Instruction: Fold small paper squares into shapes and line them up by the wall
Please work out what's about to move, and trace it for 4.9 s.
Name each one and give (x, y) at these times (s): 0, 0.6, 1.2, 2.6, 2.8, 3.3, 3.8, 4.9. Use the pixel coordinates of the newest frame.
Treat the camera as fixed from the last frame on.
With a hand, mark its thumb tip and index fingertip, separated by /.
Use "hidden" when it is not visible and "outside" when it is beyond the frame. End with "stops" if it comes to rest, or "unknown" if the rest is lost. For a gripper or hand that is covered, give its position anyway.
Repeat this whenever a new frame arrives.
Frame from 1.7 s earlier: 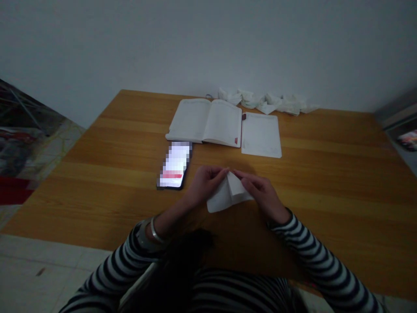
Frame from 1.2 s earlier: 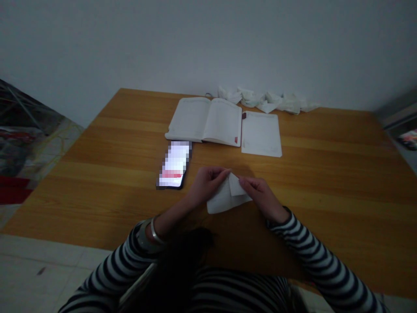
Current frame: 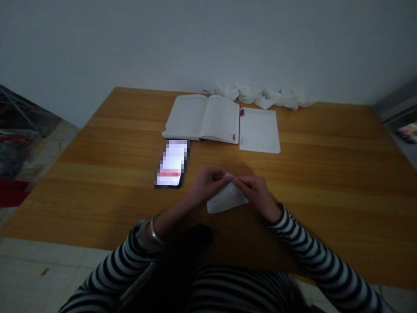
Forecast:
small white folded paper: (227, 196) (222, 185) (226, 185) (241, 182) (247, 180) (242, 190) (240, 183) (236, 172)
left hand: (233, 178)/(231, 184) (222, 164)/(221, 170) (227, 167)/(226, 168) (233, 177)/(234, 168) (229, 173)/(227, 179) (233, 178)/(229, 190) (221, 160)/(226, 161) (227, 176)/(230, 178)
right hand: (232, 180)/(234, 193) (236, 180)/(229, 186) (238, 179)/(234, 172) (241, 174)/(232, 168) (239, 179)/(231, 177) (240, 176)/(240, 183) (247, 170)/(237, 169) (242, 187)/(242, 177)

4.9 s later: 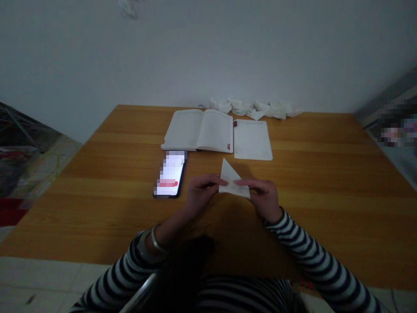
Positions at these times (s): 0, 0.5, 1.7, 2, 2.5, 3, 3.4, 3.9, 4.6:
left hand: (222, 184)/(226, 185) (228, 179)/(222, 186) (225, 174)/(226, 171) (223, 175)/(222, 166) (232, 181)/(229, 178) (226, 175)/(220, 167) (224, 175)/(223, 167) (227, 175)/(223, 183) (215, 183)/(234, 183)
right hand: (237, 194)/(236, 184) (240, 183)/(246, 193) (234, 175)/(233, 183) (233, 177)/(239, 197) (235, 178)/(240, 197) (233, 182)/(236, 200) (231, 183)/(231, 201) (232, 183)/(228, 193) (240, 182)/(238, 182)

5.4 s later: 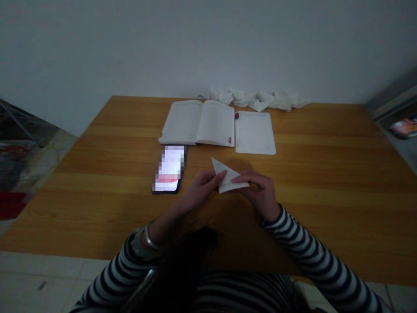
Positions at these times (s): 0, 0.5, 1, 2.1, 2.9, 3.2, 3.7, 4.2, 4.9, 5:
small white folded paper: (227, 177) (229, 177) (229, 177) (238, 172) (240, 176) (232, 180) (228, 186) (230, 183) stops
left hand: (228, 173)/(228, 187) (234, 178)/(231, 191) (234, 184)/(235, 190) (237, 187)/(242, 176) (234, 188)/(239, 182) (225, 179)/(229, 183) (226, 173)/(224, 187) (227, 173)/(222, 189) (229, 176)/(226, 189) (229, 176)/(227, 189)
right hand: (235, 187)/(233, 183) (235, 189)/(231, 191) (232, 187)/(232, 190) (240, 179)/(239, 183) (234, 187)/(234, 186) (231, 189)/(236, 184) (235, 178)/(236, 193) (237, 182)/(240, 178) (234, 182)/(238, 186) (234, 183)/(238, 187)

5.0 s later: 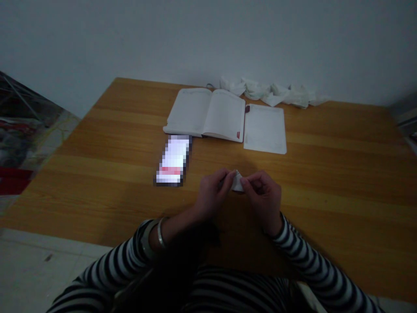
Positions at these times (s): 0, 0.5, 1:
small white folded paper: (237, 182) (237, 183) (230, 199)
left hand: (236, 174)/(233, 186) (236, 174)/(232, 188) (242, 183)/(237, 195)
right hand: (241, 181)/(245, 185) (241, 181)/(243, 174) (236, 189)/(233, 196)

